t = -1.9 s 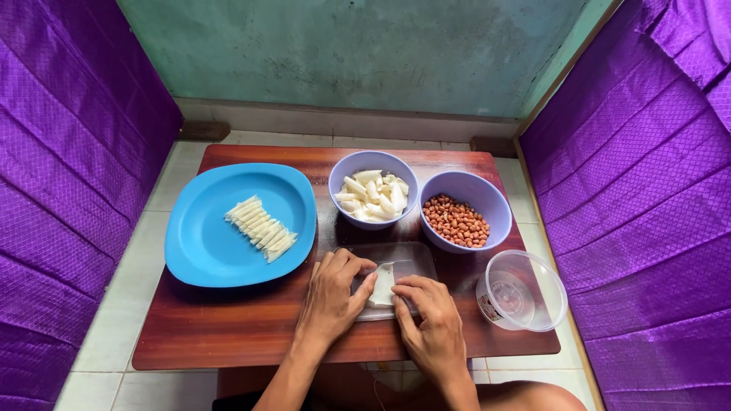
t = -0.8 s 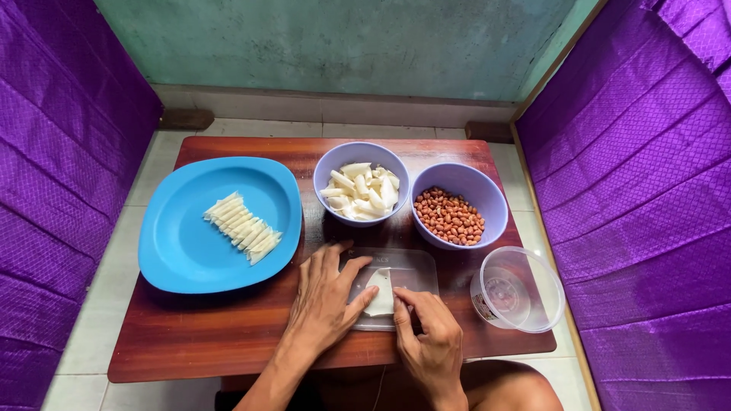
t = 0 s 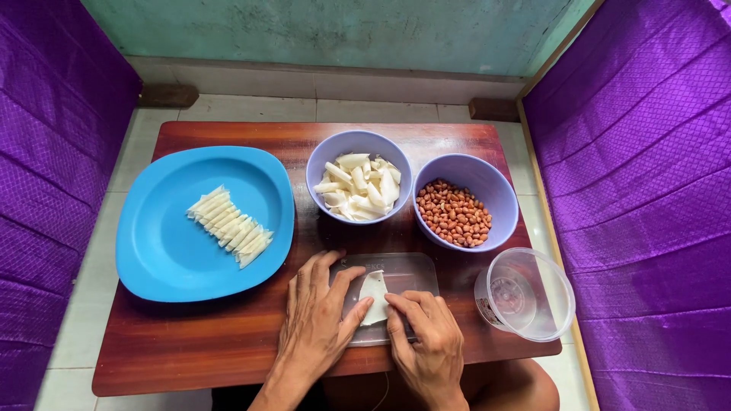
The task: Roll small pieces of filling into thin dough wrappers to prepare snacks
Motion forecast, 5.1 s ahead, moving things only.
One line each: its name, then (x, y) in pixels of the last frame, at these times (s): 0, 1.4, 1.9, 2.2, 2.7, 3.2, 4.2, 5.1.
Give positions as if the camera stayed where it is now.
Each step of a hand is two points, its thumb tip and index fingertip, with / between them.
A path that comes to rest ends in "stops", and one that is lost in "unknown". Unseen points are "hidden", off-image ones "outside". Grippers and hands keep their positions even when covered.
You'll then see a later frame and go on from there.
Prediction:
left hand: (370, 301)/(362, 270) (432, 225)/(429, 218) (436, 226)/(429, 217) (433, 227)/(431, 216) (434, 225)/(432, 218) (427, 226)/(431, 217) stops
right hand: (390, 308)/(388, 297) (438, 229)/(429, 184) (468, 178)/(459, 181) (474, 193)/(453, 178) (463, 186)/(453, 189) (458, 185)/(480, 201) (464, 197)/(469, 194) (458, 200)/(456, 199)

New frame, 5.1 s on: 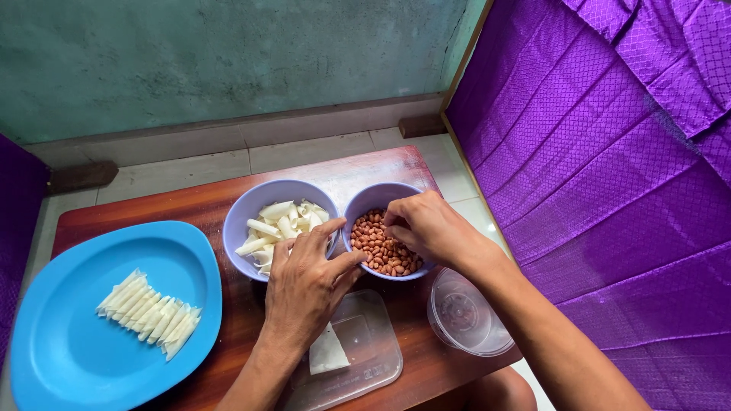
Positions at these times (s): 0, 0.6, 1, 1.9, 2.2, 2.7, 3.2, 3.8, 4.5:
thin white dough wrapper: (328, 352) (328, 352) (329, 347) (338, 349) (337, 344) (337, 340) (344, 353) (335, 336) (335, 335)
reddish-brown peanut filling: (387, 231) (342, 351) hidden hidden hidden hidden hidden hidden hidden
left hand: (359, 267)/(363, 257) (337, 347)/(332, 334) (328, 375)/(325, 372) (328, 372)/(329, 363) (328, 372)/(331, 360) (331, 371)/(333, 364) (337, 369)/(334, 361) stops
right hand: (391, 230)/(390, 229) (355, 356)/(344, 355) (337, 368)/(328, 366) (335, 377)/(328, 357) (346, 366)/(333, 354) (338, 353)/(334, 336) (360, 359)/(345, 354) (344, 359)/(348, 357) (344, 361)/(339, 352)

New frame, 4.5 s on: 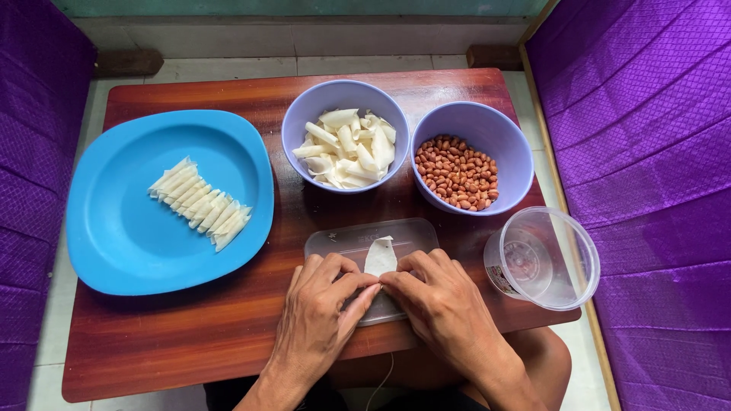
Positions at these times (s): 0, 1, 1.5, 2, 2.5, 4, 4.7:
thin white dough wrapper: (380, 260) (380, 259) (378, 257) (379, 255) (380, 254) (381, 247) (378, 242)
left hand: (376, 289)/(375, 282) (377, 290)/(378, 277) (376, 283)/(374, 274) (376, 281)/(375, 269) (375, 273)/(371, 267) (373, 262)/(369, 253) (372, 252)/(367, 247)
right hand: (388, 288)/(383, 278) (390, 287)/(386, 277) (387, 281)/(386, 276) (386, 281)/(379, 269) (389, 275)/(383, 269) (381, 265)/(379, 254) (378, 256)/(378, 244)

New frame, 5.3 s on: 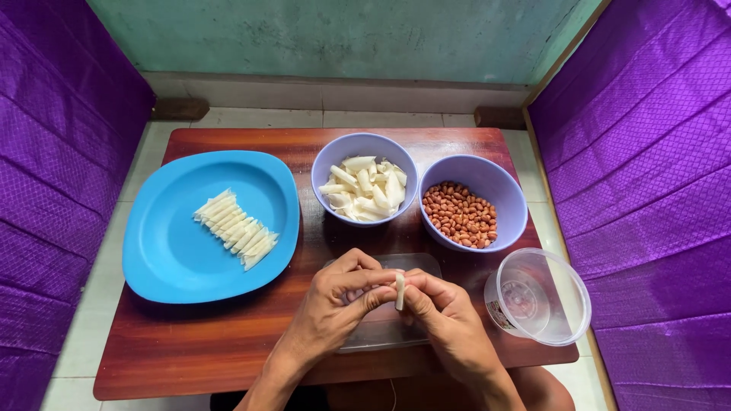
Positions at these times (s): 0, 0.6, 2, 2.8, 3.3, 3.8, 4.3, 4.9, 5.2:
thin white dough wrapper: (400, 291) (386, 278) (392, 277) (390, 287) (406, 265) (370, 201) (363, 177) (361, 188) (359, 189)
left hand: (392, 291)/(403, 274) (389, 285)/(384, 282) (402, 286)/(393, 284) (413, 309)/(396, 280) (409, 274)/(421, 247) (358, 210)/(366, 196) (348, 184)/(349, 178) (353, 197)/(356, 187) (349, 195)/(353, 185)
right hand: (405, 290)/(390, 301) (387, 297)/(390, 272) (405, 284)/(409, 272) (404, 297)/(403, 269) (415, 271)/(423, 234) (375, 205)/(378, 172) (394, 172)/(383, 152) (364, 201)/(363, 178) (368, 200)/(365, 181)

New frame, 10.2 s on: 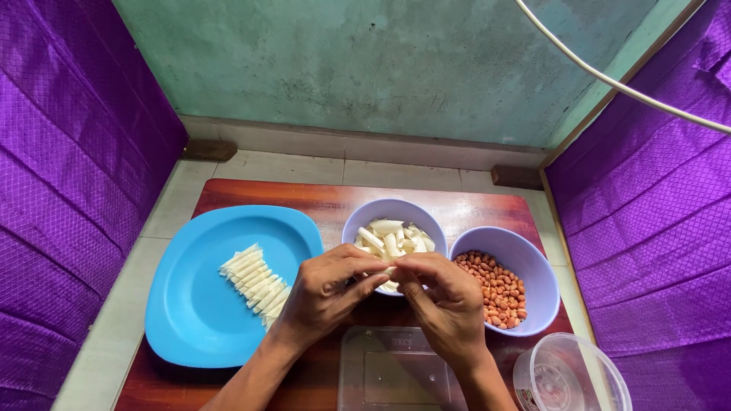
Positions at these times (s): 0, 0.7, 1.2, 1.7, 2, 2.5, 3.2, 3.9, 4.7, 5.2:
thin white dough wrapper: (391, 271) (391, 272) (270, 281) (227, 249) (226, 249) (233, 247) (232, 248) (233, 249) (223, 258) (223, 258)
thin white dough wrapper: hidden hidden hidden hidden hidden hidden hidden hidden (370, 232) (379, 244)
left hand: (384, 279)/(389, 265) (383, 280)/(388, 267) (272, 291)/(275, 278) (226, 251)/(230, 249) (226, 251)/(232, 250) (230, 251)/(238, 255) (229, 250)/(238, 251) (231, 250)/(236, 256) (345, 218)/(352, 208) (366, 253)/(375, 231)
right hand: (398, 278)/(397, 263) (395, 276)/(395, 260) (293, 282)/(282, 276) (243, 241)/(240, 244) (241, 241)/(240, 243) (258, 238)/(251, 248) (260, 244)/(254, 250) (260, 246)/(252, 250) (379, 237)/(374, 226) (394, 233)/(381, 228)

